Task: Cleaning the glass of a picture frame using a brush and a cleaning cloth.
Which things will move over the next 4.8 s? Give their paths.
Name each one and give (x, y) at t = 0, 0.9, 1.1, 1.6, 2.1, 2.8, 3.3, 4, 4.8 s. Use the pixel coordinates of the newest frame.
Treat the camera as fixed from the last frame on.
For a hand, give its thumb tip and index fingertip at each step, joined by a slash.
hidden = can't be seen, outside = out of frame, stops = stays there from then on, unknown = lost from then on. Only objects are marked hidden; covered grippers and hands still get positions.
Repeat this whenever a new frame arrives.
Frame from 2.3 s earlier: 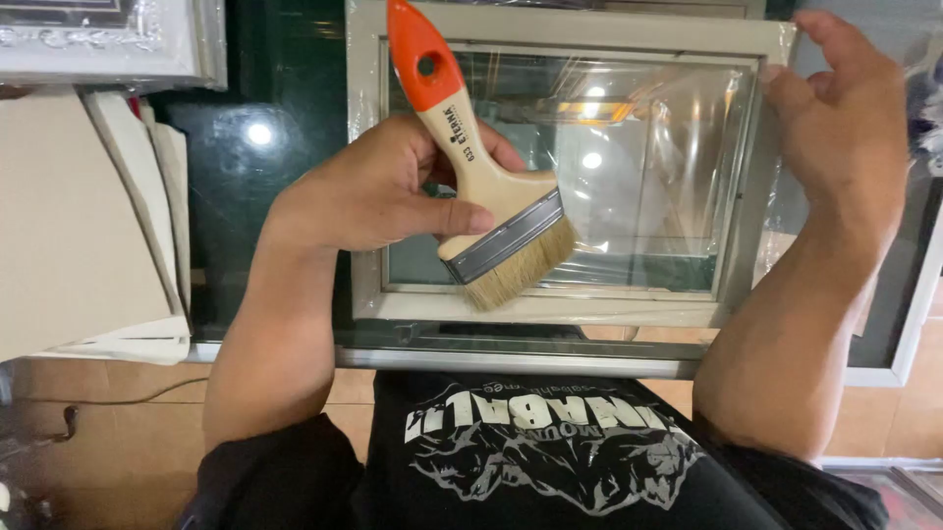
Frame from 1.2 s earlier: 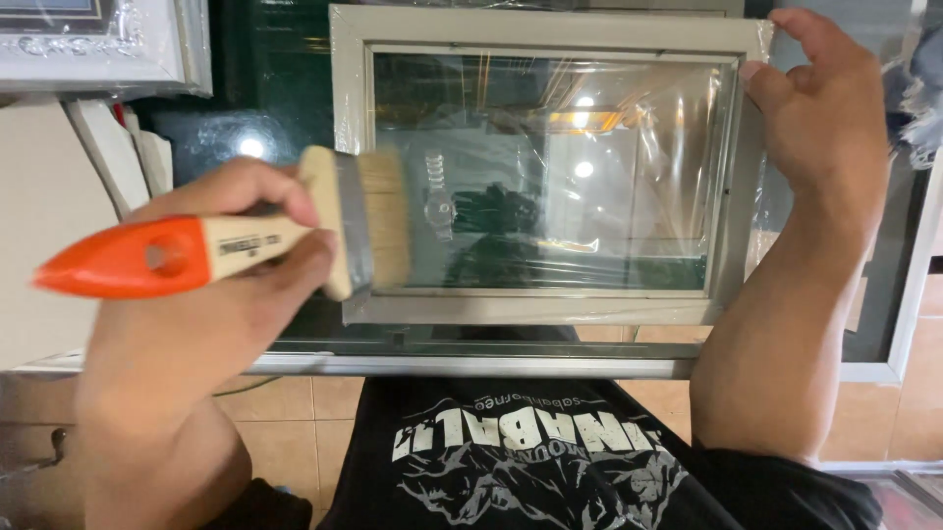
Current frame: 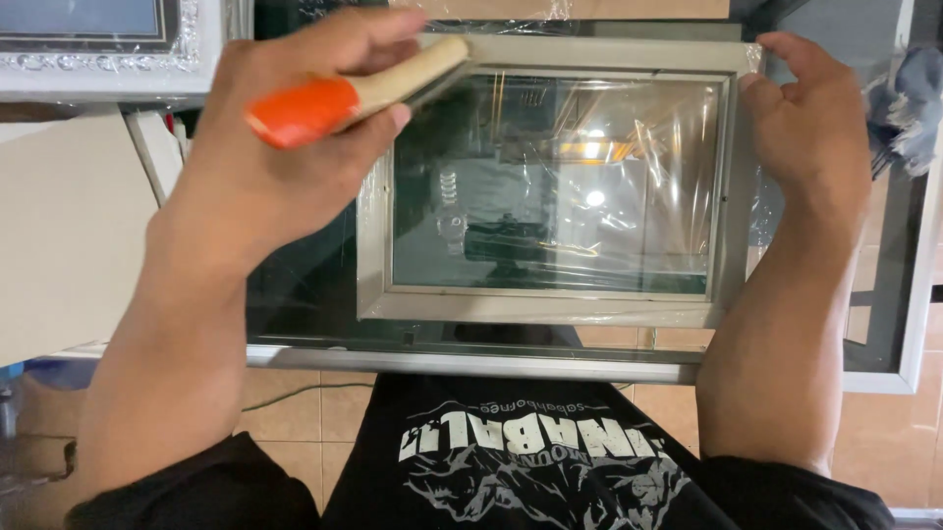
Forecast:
wide paintbrush with orange-tipped handle: (395, 85) (531, 163) (562, 287) (645, 143) (752, 123) (651, 227) (402, 63) (459, 84) (462, 93)
cream picture frame with glass: (554, 183) (553, 180) (549, 182) (548, 177) (546, 182) (547, 185) (538, 181) stops
left hand: (396, 118)/(421, 20) (512, 145)/(566, 139) (552, 276)/(540, 283) (619, 134)/(669, 117) (738, 126)/(741, 121) (659, 260)/(678, 234) (407, 54)/(407, 24) (464, 106)/(466, 52) (466, 122)/(495, 77)
right hand: (757, 87)/(768, 44) (756, 86)/(769, 41) (753, 86)/(767, 39) (758, 90)/(770, 46) (795, 43)/(754, 52) (770, 48)/(744, 58) (738, 83)/(750, 46) (738, 96)/(749, 48) (736, 98)/(750, 49)

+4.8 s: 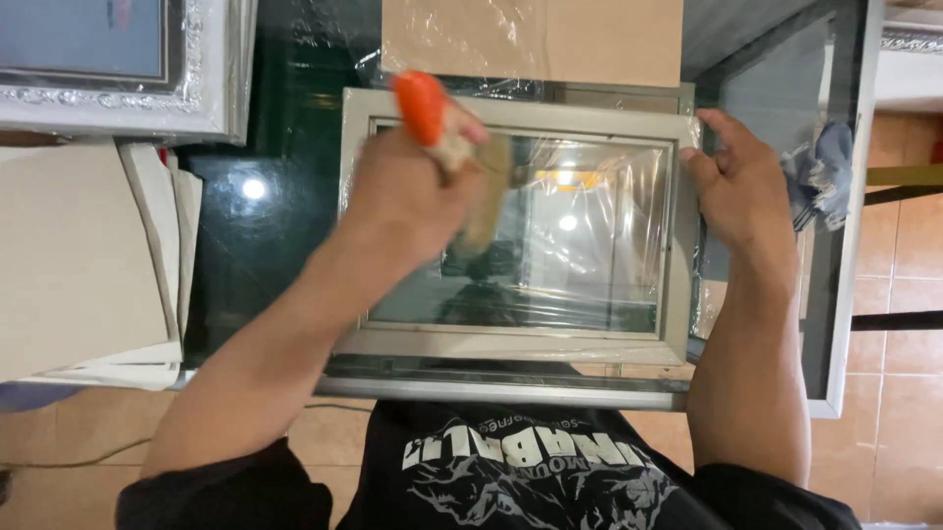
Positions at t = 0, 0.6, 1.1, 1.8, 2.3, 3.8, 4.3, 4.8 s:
wide paintbrush with orange-tipped handle: (457, 155) (647, 204) (273, 211) (447, 279) (416, 285) (519, 368) (574, 377) (631, 300)
cream picture frame with glass: (516, 228) (517, 230) (515, 232) (514, 230) (495, 246) (504, 231) (503, 232) (508, 226)
left hand: (460, 180)/(486, 141) (665, 223)/(680, 194) (310, 221)/(314, 192) (471, 297)/(475, 267) (350, 286)/(334, 241) (342, 223)/(325, 170) (340, 223)/(324, 169) (344, 113)/(328, 76)
right hand: (692, 160)/(703, 119) (695, 165)/(703, 119) (690, 163)/(701, 123) (690, 163)/(709, 118) (446, 302)/(414, 292) (508, 391)/(466, 371) (575, 372)/(511, 365) (625, 310)/(597, 277)

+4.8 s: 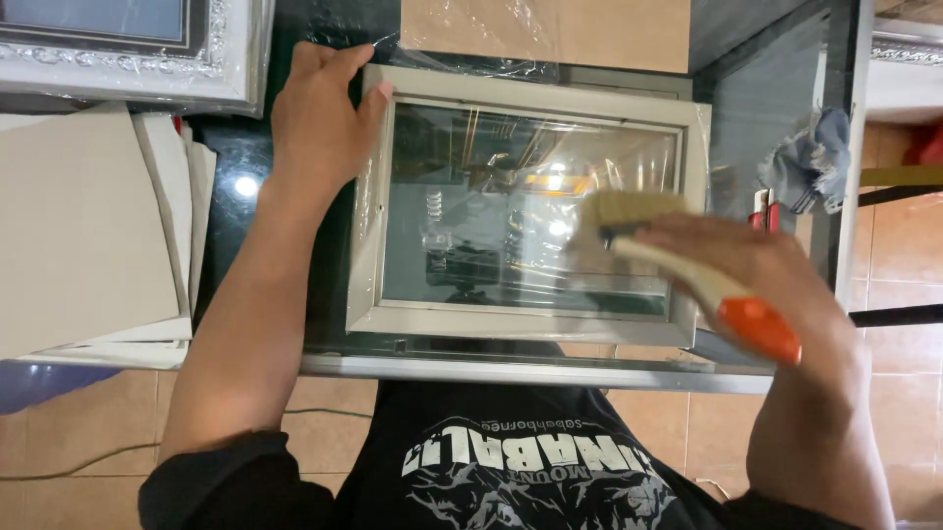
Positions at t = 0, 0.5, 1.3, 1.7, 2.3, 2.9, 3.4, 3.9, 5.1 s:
wide paintbrush with orange-tipped handle: (670, 265) (711, 191) (717, 151) (683, 212) (620, 267) (690, 195) (620, 186) (554, 212) (553, 265)
left hand: (378, 90)/(363, 53) (392, 84)/(384, 76) (410, 100)/(386, 79) (408, 94)/(382, 73) stops
right hand: (664, 275)/(636, 244) (684, 206)/(691, 154) (677, 154)/(692, 110) (642, 229)/(637, 178) (590, 282)/(580, 235) (675, 209)/(662, 175) (612, 207)/(584, 166) (548, 227)/(518, 195) (565, 294)/(536, 273)

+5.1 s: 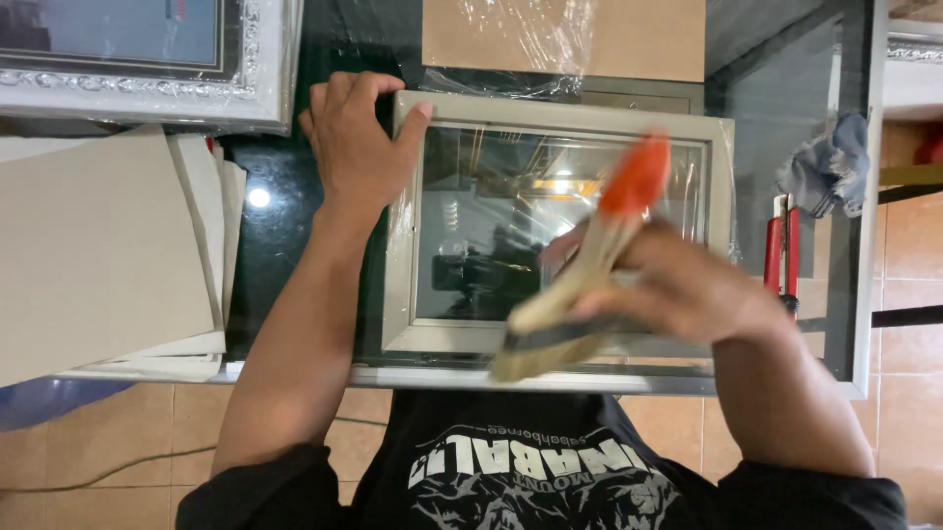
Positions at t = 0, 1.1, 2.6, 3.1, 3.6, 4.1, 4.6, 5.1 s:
wide paintbrush with orange-tipped handle: (578, 283) (785, 40) stops
blue cleaning cloth: (827, 168) (837, 150) (628, 201) (611, 211) (637, 189) (678, 170) (654, 184) (531, 144)
left hand: (423, 108)/(398, 92) (435, 120)/(402, 88) (612, 263)/(597, 187) (589, 236)/(590, 184) (623, 235)/(639, 193) (541, 173)/(545, 102) (410, 106)/(402, 82) (420, 109)/(408, 88)
right hand: (588, 309)/(558, 287) (857, 158)/(884, 118) (642, 213)/(632, 207) (648, 230)/(606, 209) (630, 200)/(621, 198) (691, 176)/(691, 151) (668, 206)/(670, 176) (552, 160)/(535, 143)

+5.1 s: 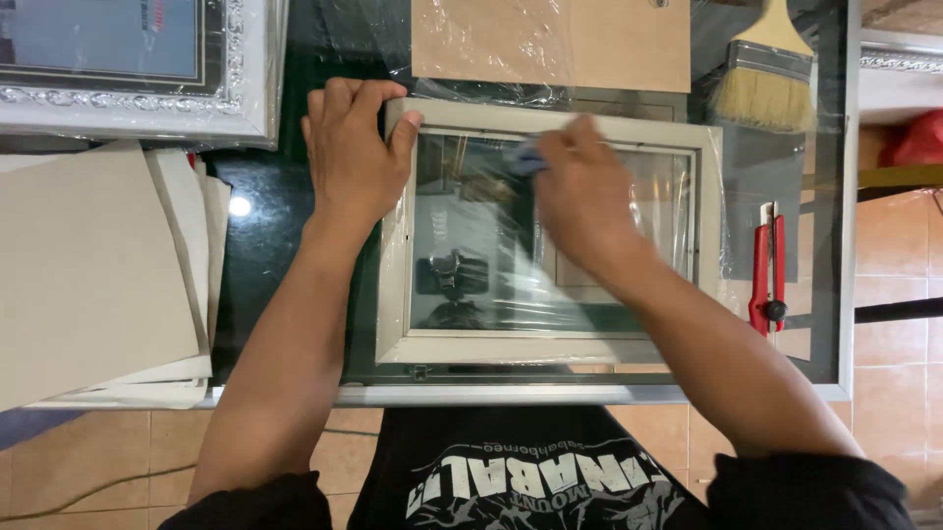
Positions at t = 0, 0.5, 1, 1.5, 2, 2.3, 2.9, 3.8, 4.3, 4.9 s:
blue cleaning cloth: (530, 156) (446, 180) (691, 190) (512, 188) (446, 203) (660, 234) (511, 246) (434, 145) (431, 166) (689, 163)
cream picture frame with glass: (551, 236) (553, 232) (556, 229) (559, 226) (566, 224) (563, 225) stops
right hand: (547, 169)/(529, 151) (467, 192)/(460, 172) (705, 200)/(706, 175) (525, 203)/(526, 176) (472, 219)/(464, 200) (652, 240)/(654, 221) (525, 265)/(514, 242) (459, 159)/(448, 145) (457, 167)/(441, 156) (699, 160)/(703, 153)

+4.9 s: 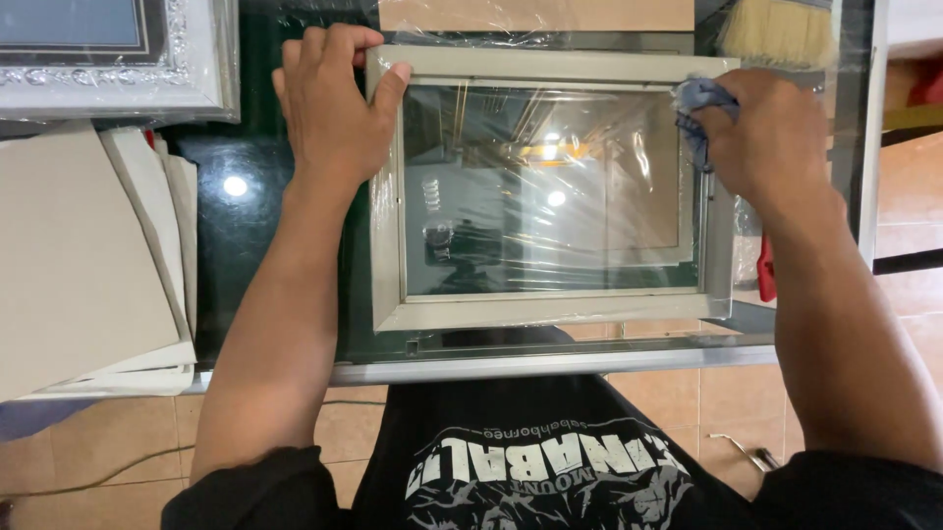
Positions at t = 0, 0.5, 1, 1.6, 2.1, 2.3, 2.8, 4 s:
blue cleaning cloth: (700, 112) (661, 261) (528, 252) (428, 212) (546, 168) (424, 164) (573, 127) (411, 109)
left hand: (398, 69)/(375, 41) (399, 69)/(375, 41) (399, 68)/(376, 39) (401, 68)/(375, 37) (399, 66)/(373, 36) (400, 65)/(374, 36) (396, 68)/(370, 39) (379, 63)/(371, 42)
right hand: (711, 108)/(716, 100) (691, 267)/(664, 248) (560, 251)/(547, 253) (467, 219)/(447, 200) (560, 185)/(556, 168) (457, 184)/(446, 168) (585, 145)/(586, 121) (443, 115)/(410, 90)

